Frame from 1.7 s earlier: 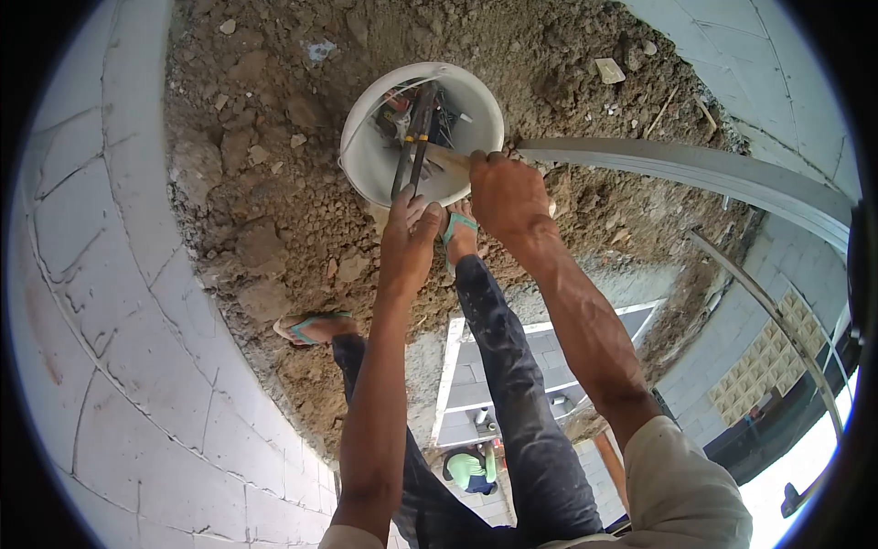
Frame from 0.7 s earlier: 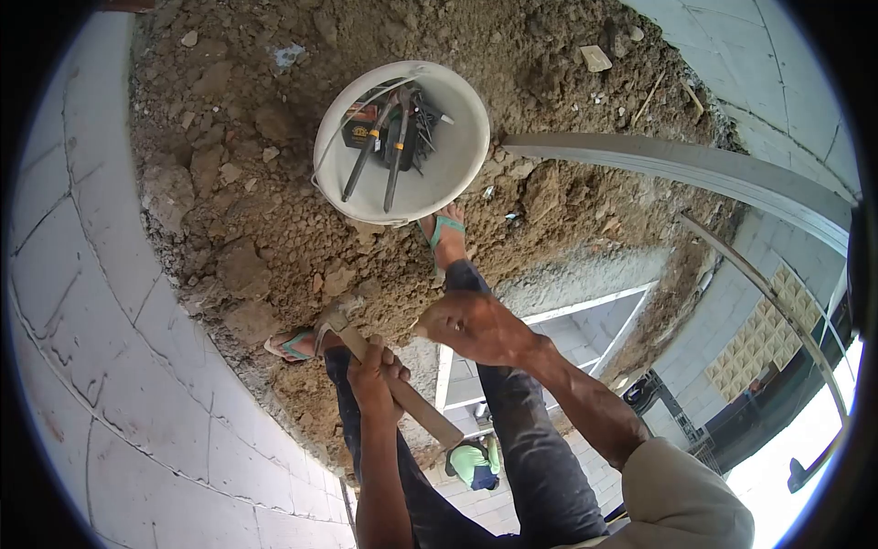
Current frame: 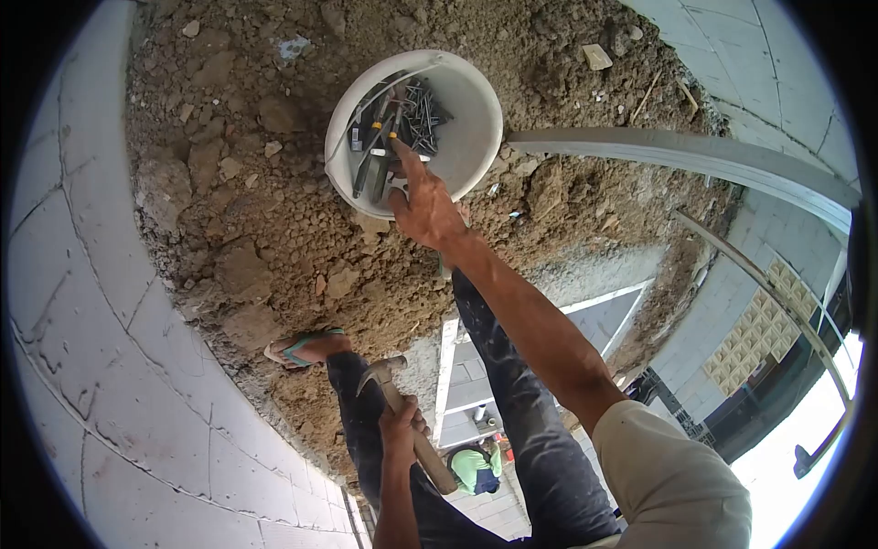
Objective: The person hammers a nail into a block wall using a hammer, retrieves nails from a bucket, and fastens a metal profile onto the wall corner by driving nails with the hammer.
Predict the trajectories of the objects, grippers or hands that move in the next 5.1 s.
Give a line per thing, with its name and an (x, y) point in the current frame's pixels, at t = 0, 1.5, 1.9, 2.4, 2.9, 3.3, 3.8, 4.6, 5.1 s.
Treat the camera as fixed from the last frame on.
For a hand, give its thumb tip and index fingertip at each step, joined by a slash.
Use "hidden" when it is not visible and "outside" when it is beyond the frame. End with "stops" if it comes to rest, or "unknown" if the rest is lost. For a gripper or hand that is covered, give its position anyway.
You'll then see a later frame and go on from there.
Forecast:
wooden-handled claw hammer: (405, 416) (398, 417) (396, 416) (397, 412) (397, 410) (395, 406) stops
handful of steel nails: hidden (450, 132) (440, 165) hidden hidden hidden hidden hidden hidden
right hand: (395, 181)/(397, 150) (455, 142)/(455, 148) (449, 169)/(451, 154) (419, 103)/(424, 88) (416, 134)/(421, 132) (417, 112)/(422, 119) (420, 120)/(420, 110) (416, 128)/(416, 134) (409, 124)/(412, 134)

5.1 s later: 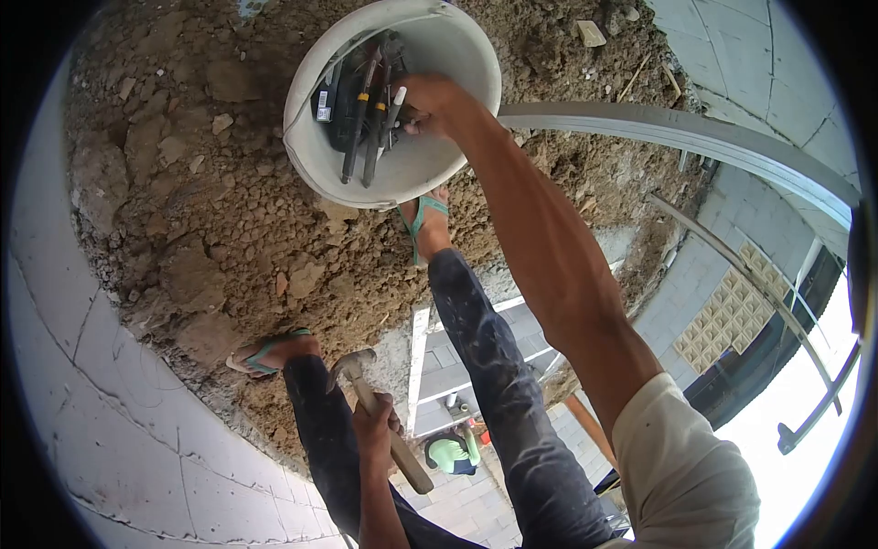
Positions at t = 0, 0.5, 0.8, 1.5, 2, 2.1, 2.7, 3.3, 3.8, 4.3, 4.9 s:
handful of steel nails: hidden (416, 115) (448, 107) (432, 124) (431, 134) (431, 133) (445, 157) (444, 128) (443, 102) (430, 98) (426, 103)
right hand: (386, 90)/(391, 101) (430, 92)/(433, 102) (456, 87)/(451, 100) (447, 103)/(427, 115) (433, 130)/(419, 116) (431, 132)/(420, 117) (436, 147)/(436, 120) (397, 62)/(419, 59) (450, 58)/(436, 68) (440, 82)/(424, 83) (411, 86)/(403, 69)

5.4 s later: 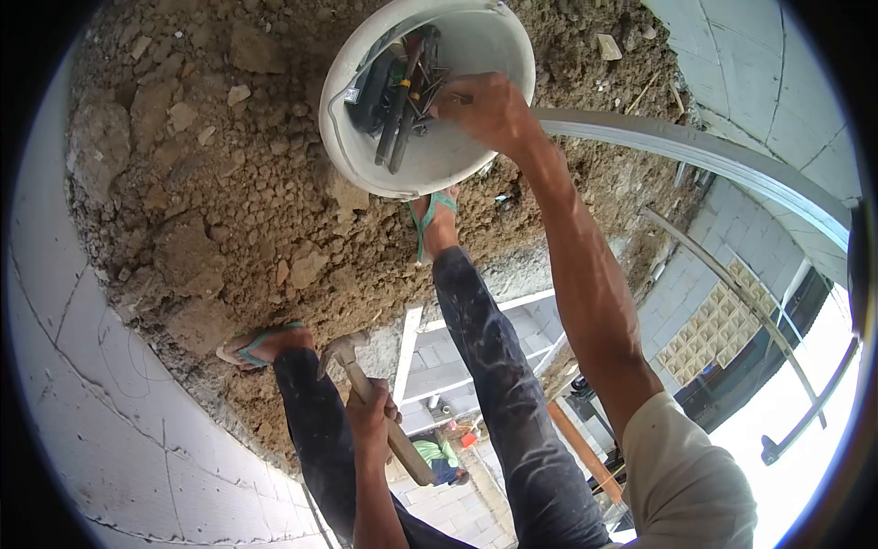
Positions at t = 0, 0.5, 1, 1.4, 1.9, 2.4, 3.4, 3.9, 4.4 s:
wooden-handled claw hammer: (376, 405) (376, 404) (376, 405) (378, 405) (377, 402) (377, 401) (374, 405) (371, 433) (484, 520)
black and yellow handled pincers: (407, 91) (407, 91) (411, 91) (432, 96) stops
handful of steel nails: (458, 99) hidden hidden hidden hidden hidden hidden (596, 195) hidden
left hand: (384, 383)/(382, 390) (383, 383)/(382, 390) (384, 383)/(381, 390) (384, 382)/(382, 390) (386, 381)/(382, 386) (386, 381)/(382, 386) (386, 383)/(383, 389) (387, 411)/(380, 413) (507, 492)/(488, 488)
right hand: (442, 101)/(439, 103) (434, 87)/(441, 69) (409, 59)/(417, 46) (418, 40)/(425, 35) (401, 43)/(407, 38) (407, 33)/(423, 38) (444, 114)/(444, 111) (575, 197)/(578, 173) (594, 408)/(553, 424)

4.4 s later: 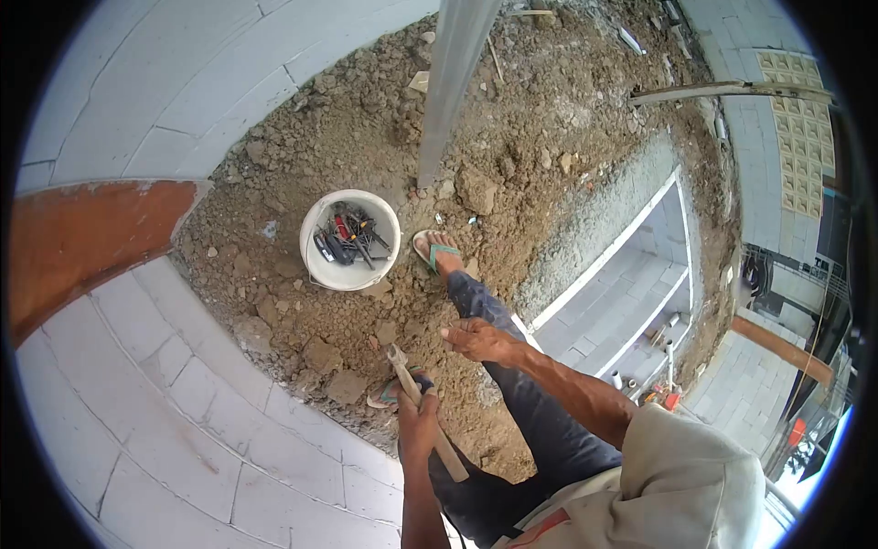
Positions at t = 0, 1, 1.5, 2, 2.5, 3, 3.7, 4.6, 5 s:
wooden-handled claw hammer: (424, 410) (608, 410) (604, 406) (592, 368) hidden hidden (675, 326) (722, 268) (734, 250)
long silver metal profile: (464, 30) hidden hidden hidden outside (709, 106) (643, 157) (696, 148) (720, 173)
right hand: (441, 332)/(449, 350) (611, 388)/(609, 397) (607, 410)/(607, 413) (597, 381)/(596, 379) (566, 424)/(565, 415) (601, 391)/(595, 391) (680, 311)/(670, 320) (707, 236)/(699, 239) (737, 244)/(730, 248)

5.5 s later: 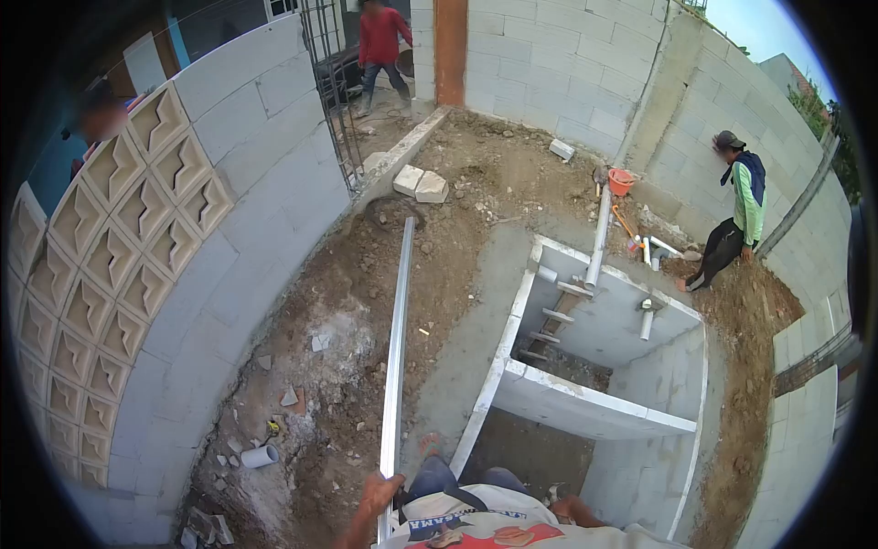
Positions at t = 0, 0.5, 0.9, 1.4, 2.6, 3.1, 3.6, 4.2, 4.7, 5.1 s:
wooden-handled claw hammer: (557, 500) (558, 361) (546, 257) (524, 167) (467, 86) (405, 81) hidden hidden (274, 117) (237, 138)
long silver metal profile: (390, 446) (393, 278) (406, 204) (412, 153) (382, 85) (342, 89) (296, 97) (267, 116) (240, 131) (207, 158)
left hand: (403, 482)/(398, 487) (400, 299)/(396, 308) (418, 217)/(411, 230) (422, 155)/(420, 161) (395, 81)/(393, 83) (359, 81)/(358, 88) (314, 87)/(314, 95) (277, 110)/(279, 112) (248, 126)/(251, 126) (215, 149)/(219, 149)
right hand: (546, 511)/(559, 508) (507, 358)/(512, 363) (533, 245)/(540, 252) (513, 165)/(523, 171) (456, 89)/(460, 92) (402, 84)/(405, 81) (343, 88)/(344, 90) (308, 109)/(310, 109) (270, 121)/(272, 121) (244, 135)/(245, 136)

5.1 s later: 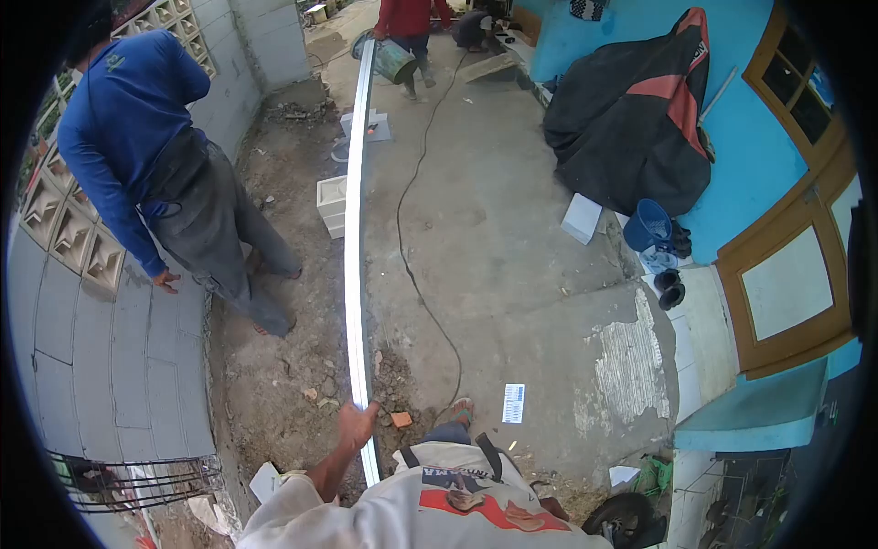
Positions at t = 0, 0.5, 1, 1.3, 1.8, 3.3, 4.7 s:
wooden-handled claw hammer: (516, 477) (544, 319) (550, 192) (523, 154) hidden (400, 46) (361, 48)
long silver metal profile: (358, 364) (379, 225) (377, 132) (358, 97) (340, 59) outside (258, 28)
left hand: (376, 403)/(371, 412) (403, 266)/(397, 278) (402, 144)/(401, 152) (379, 101)/(379, 107) (357, 61)/(358, 65) outside/(283, 3) (264, 27)/(262, 29)
right hand: (529, 495)/(533, 495) (548, 329)/(555, 334) (536, 188)/(544, 192) (512, 153)/(520, 158) (479, 116)/(488, 120) (400, 45)/(406, 47) (359, 49)/(363, 50)

